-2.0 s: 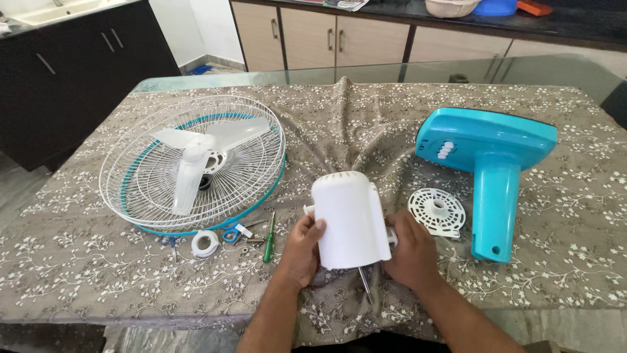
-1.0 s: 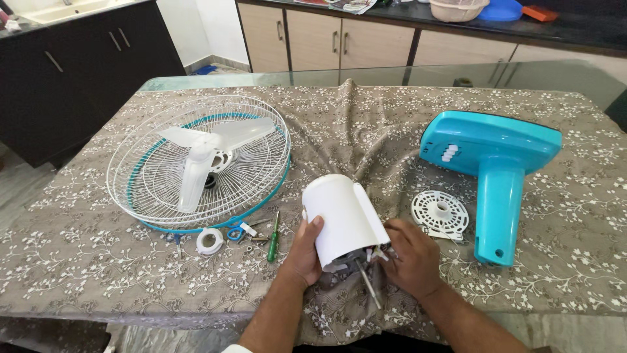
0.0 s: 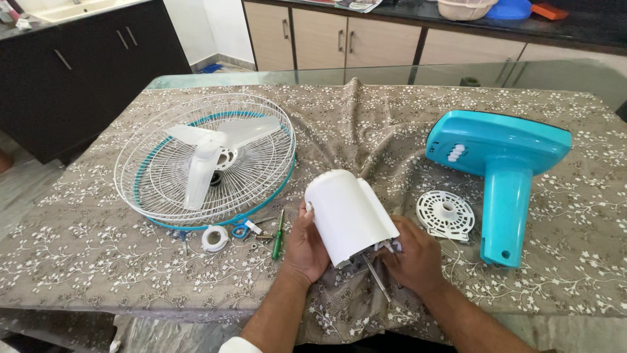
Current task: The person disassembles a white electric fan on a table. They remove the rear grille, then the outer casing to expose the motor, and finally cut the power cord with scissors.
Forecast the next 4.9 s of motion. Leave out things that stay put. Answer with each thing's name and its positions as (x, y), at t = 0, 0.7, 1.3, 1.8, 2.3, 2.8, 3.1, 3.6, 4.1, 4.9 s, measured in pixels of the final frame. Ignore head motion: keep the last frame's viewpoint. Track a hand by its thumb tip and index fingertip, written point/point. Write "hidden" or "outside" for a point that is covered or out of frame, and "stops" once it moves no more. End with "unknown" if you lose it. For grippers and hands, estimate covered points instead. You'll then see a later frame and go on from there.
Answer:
white motor casing: (350, 216) (335, 220) (334, 217) (334, 219) (340, 221) (334, 218) (339, 219) (329, 215) (333, 216) (318, 211)
fan motor with shaft and wires: (362, 255) (354, 262) (356, 255) (358, 255) hidden hidden hidden (356, 259) (357, 256) (346, 239)
white plastic neck bracket: hidden (385, 245) (394, 240) (395, 242) (395, 241) (391, 237) (394, 238) (387, 233) (390, 236) (387, 224)
left hand: (312, 210)/(318, 189) (297, 211)/(325, 201) (303, 206)/(320, 203) (309, 211)/(320, 200) (325, 223)/(323, 200) (323, 223)/(319, 197) (322, 223)/(319, 197) (322, 216)/(311, 197) (309, 212)/(312, 197) (279, 210)/(305, 196)
right hand: (373, 248)/(388, 220) (371, 251)/(379, 221) (396, 246)/(399, 226) (346, 261)/(353, 269) (358, 263)/(354, 265) (359, 262)/(358, 266) (361, 262)/(358, 270) (356, 256)/(357, 265) (357, 258)/(357, 263) (369, 249)/(359, 256)

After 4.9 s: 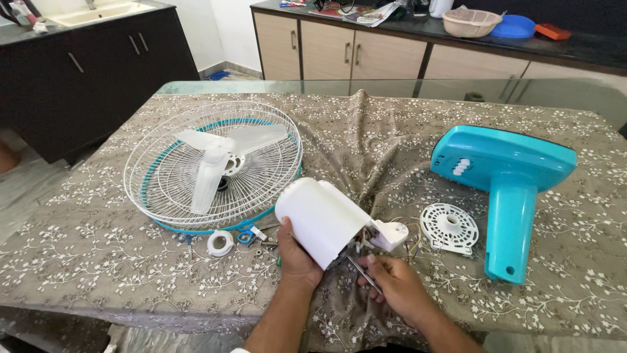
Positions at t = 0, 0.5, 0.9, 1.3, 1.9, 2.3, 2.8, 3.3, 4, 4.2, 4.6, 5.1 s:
white motor casing: (321, 220) (319, 221) (320, 223) (323, 219) (333, 222) (330, 225) (333, 224) (327, 223) (330, 226) stops
fan motor with shaft and wires: (348, 249) (338, 255) (339, 256) (348, 248) (362, 254) (361, 258) (364, 258) (358, 257) (362, 254) (362, 253) (363, 254) (360, 258)
white plastic neck bracket: (390, 234) (393, 239) (389, 244) (389, 231) (391, 247) (391, 252) (391, 253) (387, 250) (391, 244) stops
left hand: (282, 218)/(308, 205) (277, 217)/(312, 203) (280, 218)/(311, 206) (284, 215)/(309, 204) (299, 221)/(316, 208) (295, 219)/(312, 205) (298, 216)/(317, 206) (291, 214)/(286, 198) (299, 225)/(289, 204) stops
right hand: (371, 260)/(361, 266) (393, 255)/(378, 252) (395, 251)/(381, 247) (383, 240)/(365, 264) (363, 258)/(361, 276) (353, 270)/(352, 282) (356, 270)/(360, 278) (353, 267)/(354, 277) (352, 263)/(352, 277) (350, 260)/(341, 273) (347, 262)/(339, 274) (350, 262)/(349, 280)

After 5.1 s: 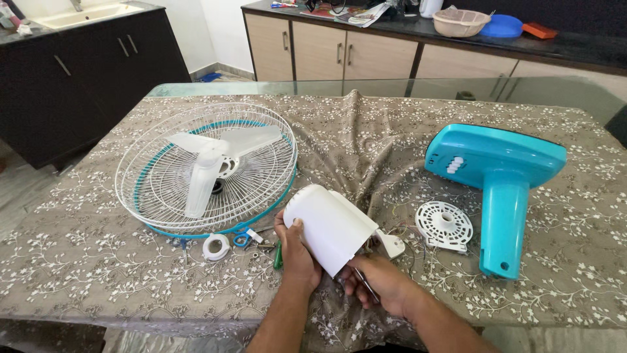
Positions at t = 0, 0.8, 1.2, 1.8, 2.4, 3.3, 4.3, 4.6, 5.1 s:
white motor casing: (329, 227) (329, 227) (299, 218) (297, 219) (305, 201) (321, 197) (344, 192) (339, 150) (365, 122)
fan motor with shaft and wires: (359, 257) (360, 255) (347, 240) (377, 223) (370, 227) (377, 230) (377, 230) (377, 230) (380, 225)
white plastic neck bracket: (390, 244) (392, 244) (393, 246) (426, 248) (423, 258) (428, 254) (446, 237) stops
left hand: (298, 222)/(289, 207) (295, 213)/(292, 202) (259, 223)/(282, 202) (253, 231)/(282, 203) (267, 221)/(294, 204) (290, 219)/(305, 208) (296, 201)/(310, 197) (312, 180)/(307, 174) (349, 213)/(336, 200)
right hand: (348, 261)/(348, 279) (342, 261)/(342, 266) (350, 261)/(349, 278) (377, 243)/(377, 259) (357, 258)/(361, 273) (407, 264)/(414, 236) (420, 255)/(430, 230) (418, 249)/(431, 232) (418, 247)/(431, 235)

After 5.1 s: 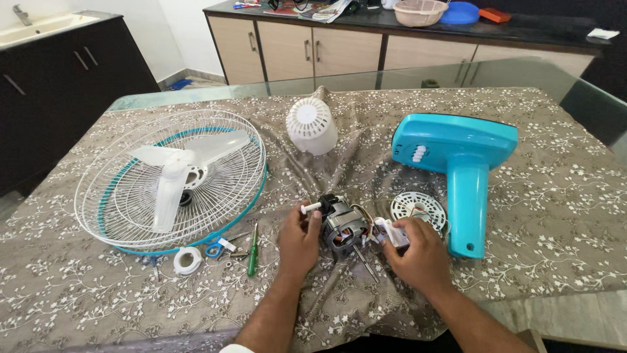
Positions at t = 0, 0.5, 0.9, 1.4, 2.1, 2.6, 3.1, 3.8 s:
fan motor with shaft and wires: (343, 225) (344, 228) (341, 227) (338, 221) (337, 219) (331, 217) (336, 218) (330, 215)
white plastic neck bracket: (392, 232) (389, 237) (388, 236) (387, 237) (387, 235) (373, 255) stops
left hand: (317, 214)/(304, 202) (348, 252)/(335, 205) (344, 251)/(330, 202) (328, 244)/(328, 206) (333, 230)/(321, 213) (324, 219)/(304, 197) (330, 224)/(319, 207) (313, 214)/(311, 212)
right hand: (387, 241)/(398, 227) (390, 249)/(393, 219) (388, 251)/(394, 220) (382, 242)/(394, 225) (411, 223)/(413, 220) (410, 228)/(420, 208) (407, 226)/(409, 211) (410, 239)/(418, 213)

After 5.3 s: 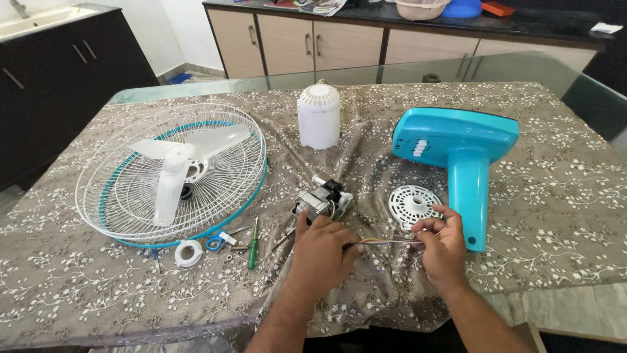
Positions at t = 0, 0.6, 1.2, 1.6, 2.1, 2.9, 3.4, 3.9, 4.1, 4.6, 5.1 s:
white plastic ring nut: (188, 253) (188, 253) (188, 253) (188, 253) (188, 253) (188, 253) (188, 253) (188, 253) (188, 253) (188, 253) (176, 255)
left hand: (360, 249)/(355, 244) (349, 229)/(348, 227) (404, 251)/(402, 226) (438, 288)/(432, 242) (382, 261)/(382, 238) (391, 265)/(379, 260) (353, 255)/(329, 224) (333, 246)/(334, 246) (320, 244)/(320, 243) (288, 239)/(287, 241) (219, 248)/(204, 247)
right hand: (421, 231)/(434, 207) (420, 221)/(446, 203) (389, 246)/(386, 245) (390, 248)/(384, 254) (418, 225)/(406, 231) (414, 220)/(406, 227) (347, 240)/(342, 238) (342, 256)/(345, 246) (344, 257)/(343, 255) (352, 255)/(350, 259) (364, 245)/(359, 257)

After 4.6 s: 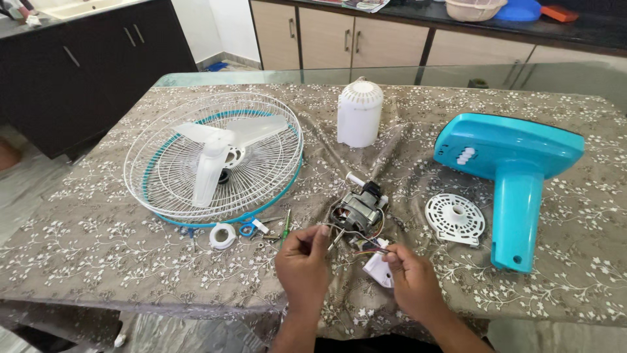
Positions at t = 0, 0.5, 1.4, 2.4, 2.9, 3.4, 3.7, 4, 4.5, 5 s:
white plastic ring nut: (222, 236) (218, 233) (249, 248) stops
green-handled screwdriver: (286, 227) (286, 227) (286, 227) (308, 235) stops
small blue piece with wire: (191, 232) (191, 232) hidden hidden hidden hidden (291, 236) (290, 235) (297, 233) (382, 260)
left hand: (327, 231)/(325, 232) (257, 231)/(243, 229) (302, 282)/(263, 255) (295, 256)/(290, 239) (296, 256)/(291, 239) (290, 252)/(287, 236) (278, 244)/(275, 225) (276, 246)/(274, 226) (279, 245)/(287, 235) (374, 260)/(375, 270)
right hand: (387, 255)/(383, 259) (399, 246)/(392, 258) (397, 247)/(395, 263) (399, 249)/(396, 263) (398, 250)/(396, 264) (398, 249)/(395, 264) (398, 249)/(394, 264) (399, 249)/(395, 264) (437, 239)/(425, 246) (435, 240)/(424, 243)

